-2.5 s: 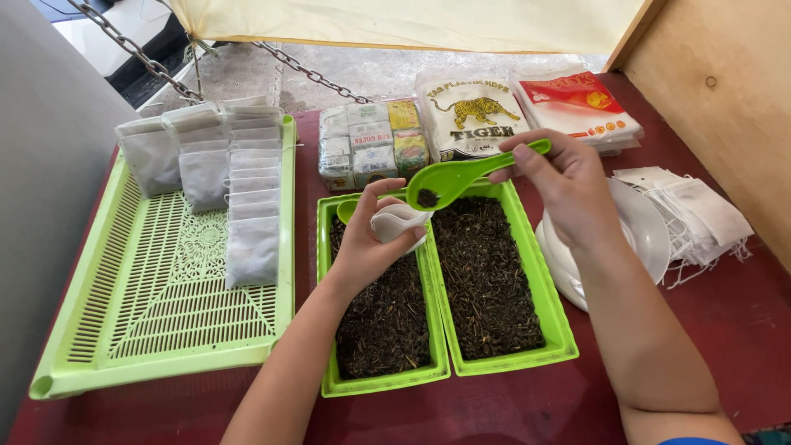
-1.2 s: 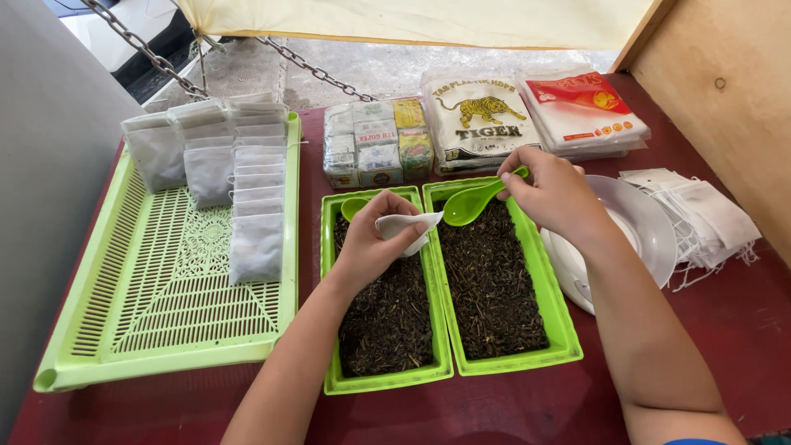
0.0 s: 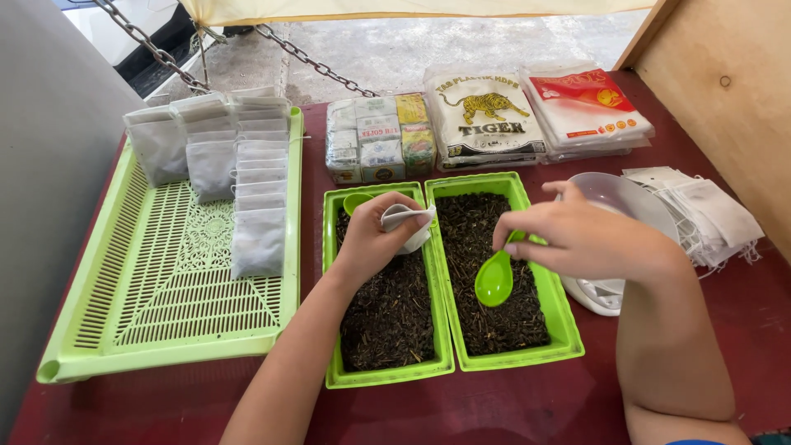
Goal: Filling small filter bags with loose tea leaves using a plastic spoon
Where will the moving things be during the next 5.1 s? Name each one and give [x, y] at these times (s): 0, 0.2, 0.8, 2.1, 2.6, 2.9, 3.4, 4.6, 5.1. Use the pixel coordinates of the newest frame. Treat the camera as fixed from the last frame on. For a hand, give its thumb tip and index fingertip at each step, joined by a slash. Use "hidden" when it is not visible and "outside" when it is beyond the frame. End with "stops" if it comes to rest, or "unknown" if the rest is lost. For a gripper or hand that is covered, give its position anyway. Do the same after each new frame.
green plastic spoon: [504, 258] [496, 270] [502, 289] [481, 175] [456, 190] [448, 191] [510, 182] [516, 187] [516, 187]
white filter bag with tea: [409, 227] [409, 225] [406, 217] [411, 229] [414, 232] [411, 232] [403, 223] [415, 186] [416, 189]
left hand: [429, 218]/[423, 219] [429, 217]/[419, 218] [430, 225]/[412, 191] [432, 230]/[416, 189] [431, 233]/[414, 190] [430, 229]/[413, 185] [418, 213]/[405, 196] [422, 224]/[405, 177] [418, 216]/[418, 202]
right hand: [508, 248]/[502, 254] [501, 262]/[494, 270] [497, 277]/[496, 283] [523, 157]/[509, 151] [483, 189]/[472, 179] [466, 213]/[457, 208] [527, 167]/[522, 163] [429, 206]/[427, 200] [426, 224]/[423, 213]

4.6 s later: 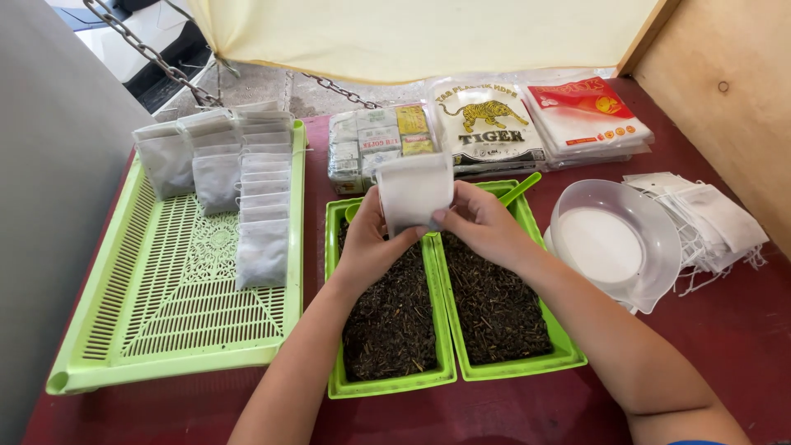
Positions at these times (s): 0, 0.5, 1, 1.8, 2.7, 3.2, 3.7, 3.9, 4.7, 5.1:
white filter bag with tea: [415, 194] [416, 197] [383, 179] [413, 197] [408, 192] [426, 205] [429, 204] [432, 206] [437, 230] [439, 234]
left hand: [422, 232]/[405, 185] [419, 224]/[419, 210] [388, 199]/[390, 197] [415, 215]/[415, 208] [410, 211]/[411, 204] [429, 231]/[428, 222] [435, 240]/[432, 222] [434, 237]/[433, 221] [419, 220]/[420, 218] [422, 222]/[422, 220]
right hand: [429, 214]/[427, 208] [426, 232]/[424, 220] [443, 235]/[425, 207] [430, 234]/[417, 208] [440, 235]/[417, 220] [444, 227]/[437, 215] [441, 245]/[436, 229] [442, 241]/[436, 231] [449, 231]/[442, 218] [448, 225]/[448, 196]

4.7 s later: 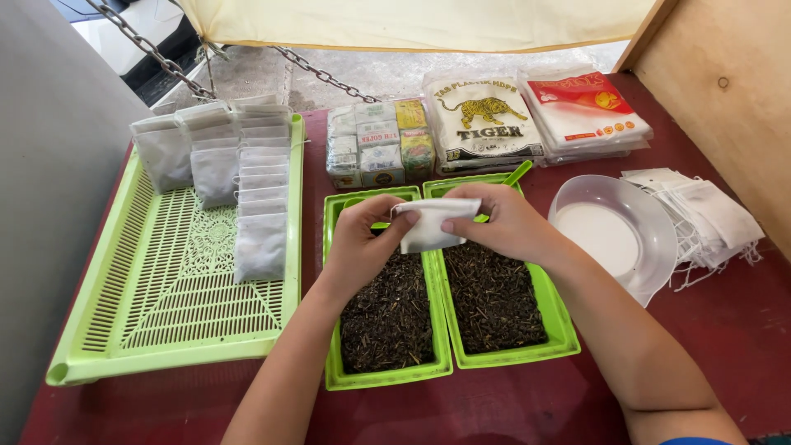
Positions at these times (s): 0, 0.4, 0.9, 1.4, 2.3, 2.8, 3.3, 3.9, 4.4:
white filter bag with tea: [434, 225] [435, 228] [443, 241] stops
left hand: [416, 215]/[417, 213] [419, 217]/[418, 214] [423, 222]/[430, 217] [423, 236]/[428, 233] [426, 238]/[423, 237] [430, 246]/[423, 242] [426, 237]/[414, 234] [422, 234]/[418, 231] [417, 237]/[420, 232]
right hand: [446, 226]/[439, 213] [444, 220]/[445, 191] [451, 217]/[443, 217] [446, 233]/[453, 233] [460, 234]/[460, 234] [470, 241]/[476, 236] [471, 236]/[473, 225] [468, 224]/[470, 225] [462, 231]/[461, 231]

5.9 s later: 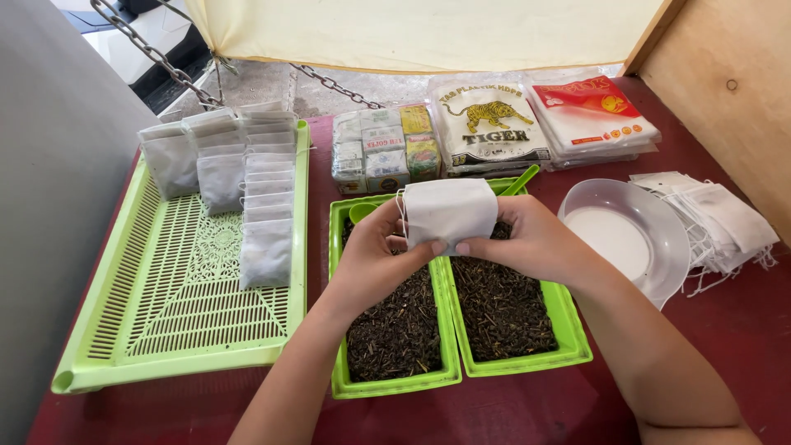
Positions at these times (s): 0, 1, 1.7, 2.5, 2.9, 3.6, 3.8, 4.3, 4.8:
white filter bag with tea: [449, 216] [441, 230] [332, 261] [267, 277] [268, 274] [265, 274] [271, 267] stops
left hand: [444, 244]/[435, 214] [418, 242]/[414, 241] [297, 264]/[311, 249] [246, 297]/[249, 271] [246, 291]/[237, 246] [242, 284]/[236, 242] [271, 277]/[259, 235] [411, 283]/[399, 227] [496, 261]/[491, 212]
right hand: [458, 254]/[450, 233] [466, 217]/[464, 210] [365, 243]/[366, 243] [285, 244]/[280, 239] [287, 240]/[282, 235] [277, 285]/[286, 263] [300, 279]/[305, 253] [465, 233]/[461, 202] [699, 176]/[676, 172]

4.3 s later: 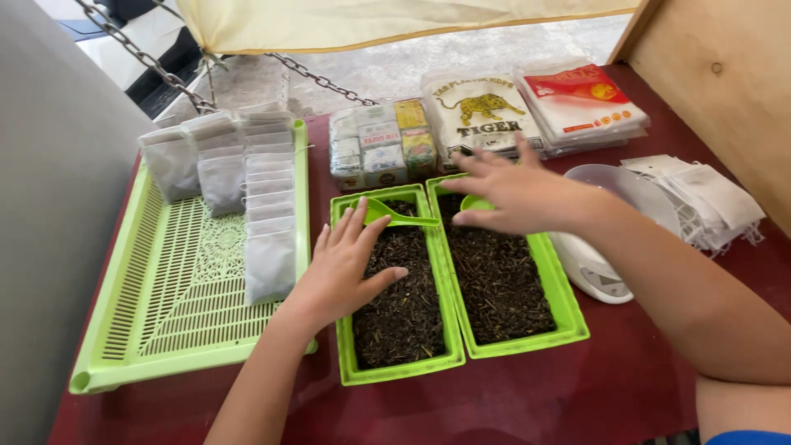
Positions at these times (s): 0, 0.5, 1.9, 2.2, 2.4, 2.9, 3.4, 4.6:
empty white filter bag: hidden [668, 168] [678, 159] [660, 138] [575, 166] [444, 221] [438, 242] [455, 241]
left hand: [403, 272]/[389, 219] [484, 247]/[478, 200] [499, 255]/[499, 216] [501, 251]/[503, 211] [502, 236]/[498, 170] [421, 212]/[431, 212] [414, 225]/[429, 212] [422, 238]/[425, 234]
right hand: [453, 221]/[449, 192] [675, 157]/[654, 155] [696, 150]/[690, 153] [674, 128]/[677, 120] [593, 162]/[594, 141] [452, 224]/[454, 212] [455, 214]/[448, 214] [456, 232]/[471, 229]

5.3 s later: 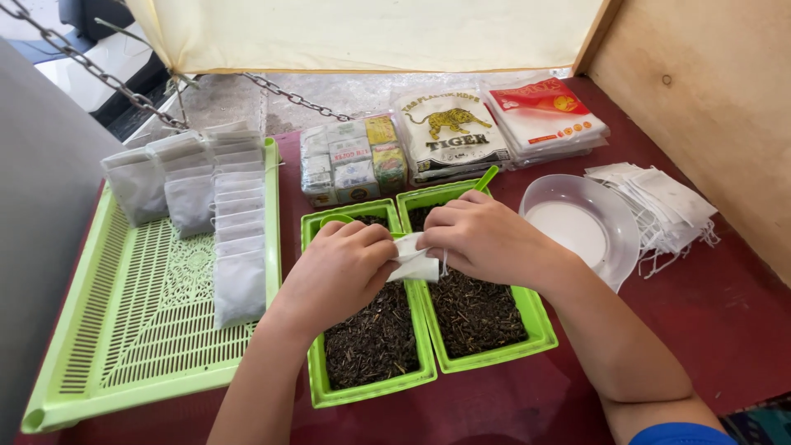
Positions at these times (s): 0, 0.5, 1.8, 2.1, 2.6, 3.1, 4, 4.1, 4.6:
right hand: [426, 250]/[440, 250] [426, 257]/[443, 256] [435, 253]/[447, 252] [430, 257]/[439, 251] [420, 258]/[436, 259] [418, 248]/[413, 243] [420, 260]/[424, 249] [422, 259]/[425, 255] [421, 261]/[417, 255]

